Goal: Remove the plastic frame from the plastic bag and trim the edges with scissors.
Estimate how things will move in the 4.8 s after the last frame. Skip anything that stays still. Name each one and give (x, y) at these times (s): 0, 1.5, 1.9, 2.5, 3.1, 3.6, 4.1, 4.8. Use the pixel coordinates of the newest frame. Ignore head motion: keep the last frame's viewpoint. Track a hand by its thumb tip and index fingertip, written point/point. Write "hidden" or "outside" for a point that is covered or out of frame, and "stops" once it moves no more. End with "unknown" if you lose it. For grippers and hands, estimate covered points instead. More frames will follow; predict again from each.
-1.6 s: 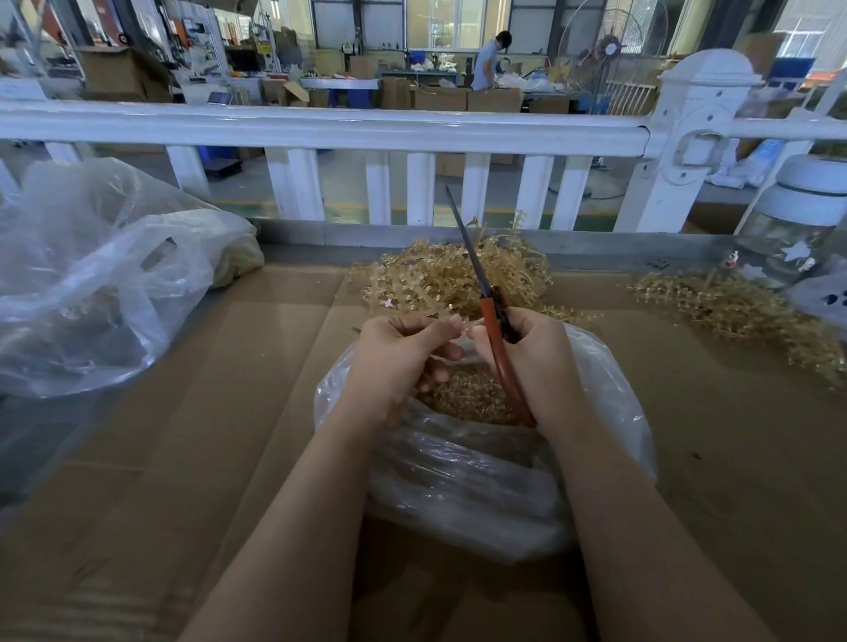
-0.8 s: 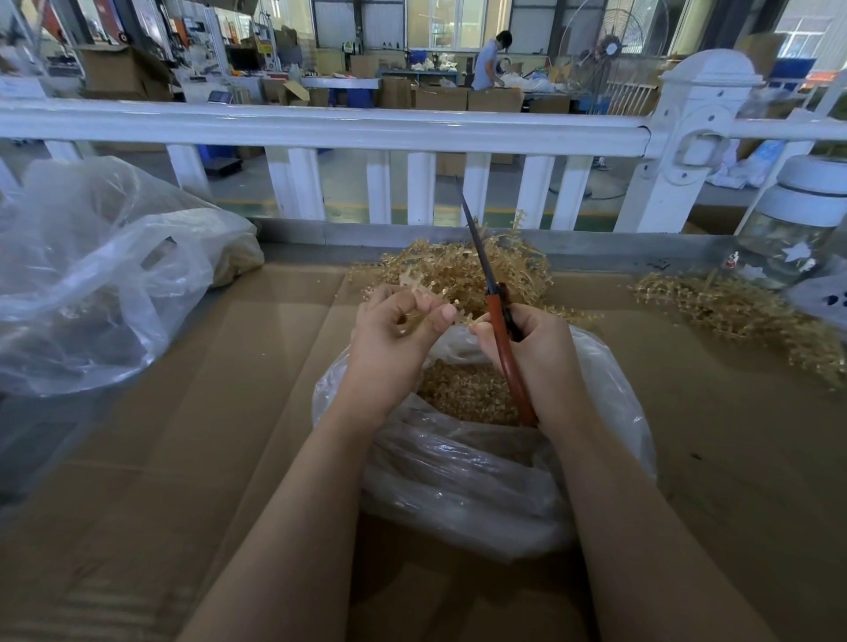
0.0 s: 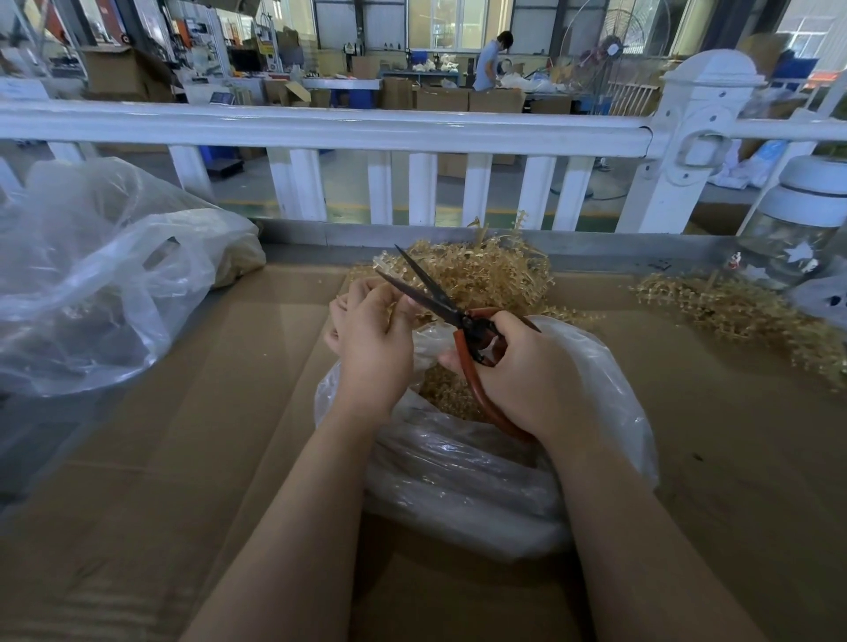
gold plastic sprue frame: (404, 299) (420, 294) (419, 290) (424, 293) stops
left hand: (406, 292)/(417, 303) (429, 293)/(432, 315) (422, 291)/(429, 294) (426, 300)/(430, 308) (420, 296)/(420, 299) (422, 303)/(431, 303) (414, 294)/(416, 299) (423, 299)/(434, 293)

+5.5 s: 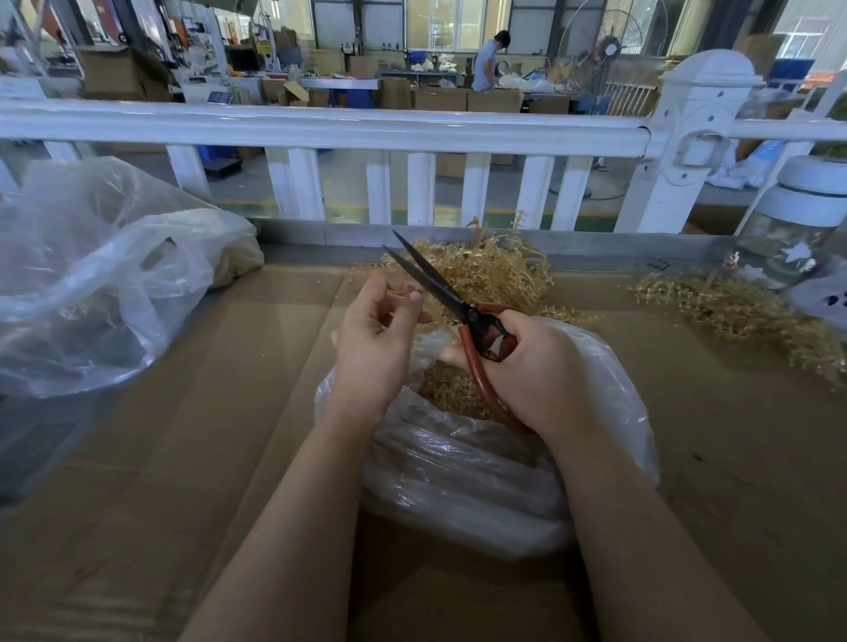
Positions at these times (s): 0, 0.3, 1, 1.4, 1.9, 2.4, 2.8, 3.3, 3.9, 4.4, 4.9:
red-handled scissors: (470, 315) (476, 312) (503, 290) (543, 274) (546, 273) (503, 292) (466, 322) stops
gold plastic sprue frame: (420, 297) (428, 301) (454, 308) (461, 302) (460, 305) (398, 270) (371, 262) (391, 264) (393, 266) (399, 269) (400, 268)
left hand: (414, 292)/(420, 294) (426, 301)/(431, 300) (432, 298)/(426, 290) (460, 324)/(451, 322) (471, 345)/(471, 343) (414, 294)/(418, 295) (393, 285)/(394, 278) (411, 295)/(420, 290) (413, 295)/(418, 287) (424, 299)/(425, 294) (426, 299)/(424, 291)
right hand: (437, 348)/(476, 348) (455, 336)/(462, 342) (472, 323)/(475, 333) (497, 306)/(499, 310) (500, 302)/(504, 309) (462, 315)/(480, 330) (441, 349)/(463, 344) (437, 350)/(467, 342) (436, 357)/(471, 357) (435, 350)/(472, 348) (437, 349)/(465, 342)

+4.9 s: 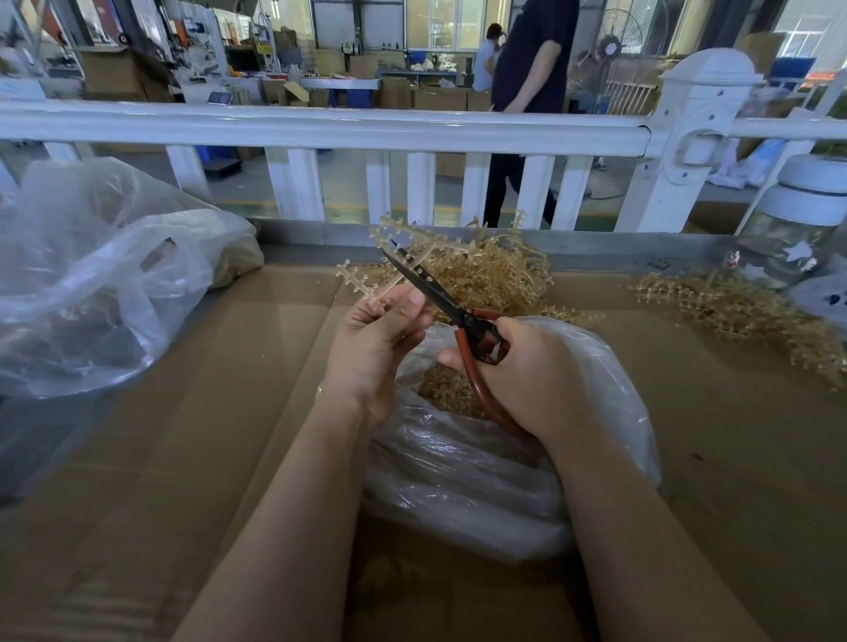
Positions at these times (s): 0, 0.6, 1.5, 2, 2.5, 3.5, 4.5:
red-handled scissors: (466, 322) (466, 322) (467, 319) (465, 325) (458, 337) (500, 293) (488, 297)
gold plastic sprue frame: (398, 269) (417, 277) (421, 279) (393, 273) (363, 280) (441, 310) (448, 321)
left hand: (424, 300)/(423, 292) (435, 310)/(429, 304) (441, 309)/(441, 310) (410, 297)/(411, 292) (387, 292)/(389, 294) (478, 351)/(471, 341) (453, 331)/(469, 342)
right hand: (436, 350)/(464, 343) (439, 352)/(466, 345) (438, 348)/(471, 341) (438, 348)/(475, 355) (452, 345)/(472, 366) (473, 316)/(472, 328) (465, 328)/(468, 342)

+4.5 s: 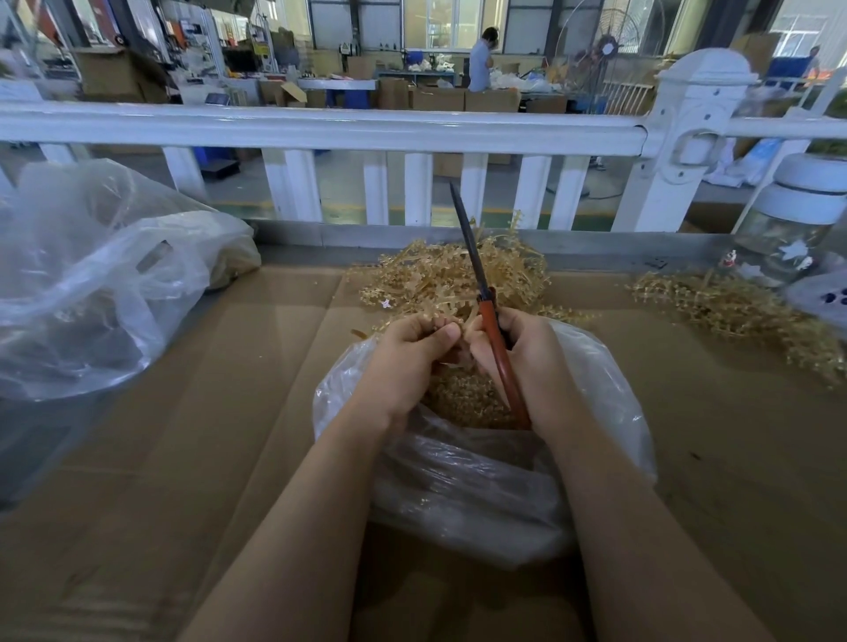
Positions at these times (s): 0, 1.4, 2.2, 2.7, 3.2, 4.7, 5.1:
red-handled scissors: (486, 297) (463, 325) stops
gold plastic sprue frame: (446, 320) (415, 306) (417, 298) (428, 293) stops
left hand: (451, 331)/(467, 342) (418, 313)/(414, 312) (431, 308)/(423, 312) (426, 300)/(427, 307) (432, 302)/(429, 311) (421, 300)/(430, 288) (420, 299)/(433, 287)
right hand: (463, 327)/(466, 341) (437, 354)/(477, 344) (437, 345)/(473, 339) (439, 344)/(477, 335) (439, 345)/(477, 336) (435, 352)/(467, 341) (434, 354)/(468, 353)

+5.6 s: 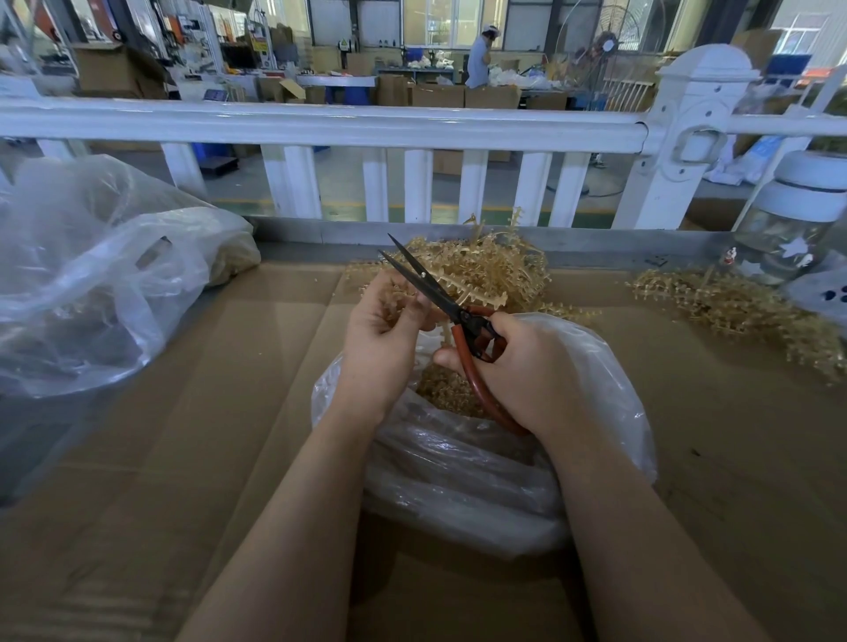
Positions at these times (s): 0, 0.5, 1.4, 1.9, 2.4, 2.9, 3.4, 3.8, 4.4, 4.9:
red-handled scissors: (462, 316) (463, 319) (463, 317) (458, 319) (487, 292) (515, 278) (519, 275) (507, 280) (484, 294) (460, 319)
gold plastic sprue frame: (438, 294) (436, 294) (440, 292) (430, 295) (440, 307) (460, 299) (459, 296) (442, 278) (418, 277) (374, 289)
left hand: (424, 293)/(432, 290) (408, 280)/(424, 282) (411, 281)/(426, 282) (399, 286)/(416, 293) (433, 286)/(444, 301) (471, 345)/(471, 336) (461, 358)/(438, 321) (446, 324)/(443, 302) (429, 315)/(405, 300) (413, 303)/(394, 300)
right hand: (433, 351)/(465, 349) (433, 350)/(462, 343) (434, 352)/(479, 355) (432, 348)/(461, 348) (464, 318)/(470, 333) (483, 304)/(494, 325) (490, 302)/(506, 330) (470, 302)/(488, 324) (457, 318)/(472, 334) (435, 343)/(466, 334)

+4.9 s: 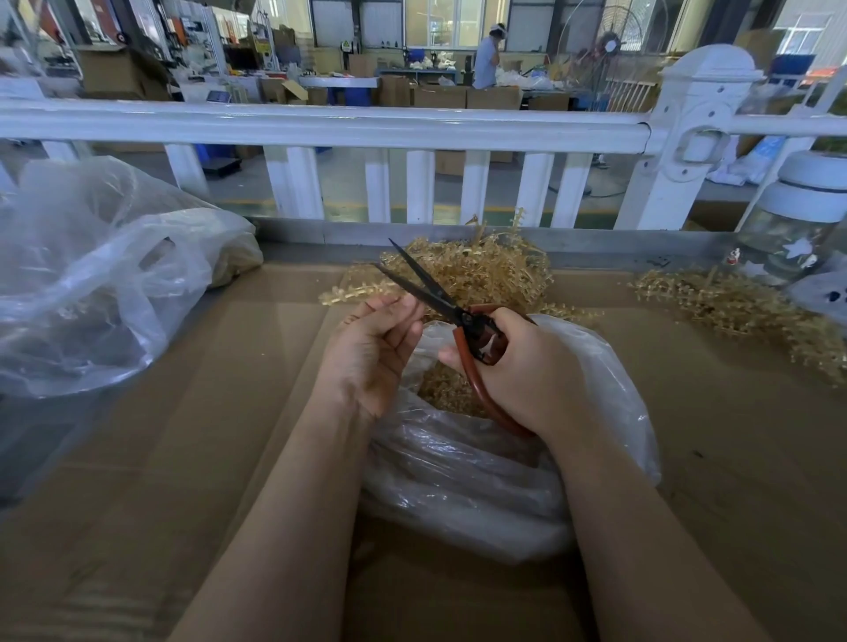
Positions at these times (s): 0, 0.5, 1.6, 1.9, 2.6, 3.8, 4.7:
gold plastic sprue frame: (376, 290) (382, 281) (368, 283) (367, 283) (391, 279) (393, 276) (402, 284)
left hand: (415, 303)/(396, 300) (416, 308)/(409, 292) (415, 315)/(410, 301) (415, 315)/(410, 297) (405, 304)/(415, 305) (408, 304)/(413, 311) (410, 319)/(417, 321)
right hand: (437, 344)/(468, 334) (441, 346)/(474, 333) (434, 349)/(465, 333) (433, 351)/(464, 338) (442, 345)/(470, 329) (440, 347)/(482, 352) (441, 349)/(468, 338)

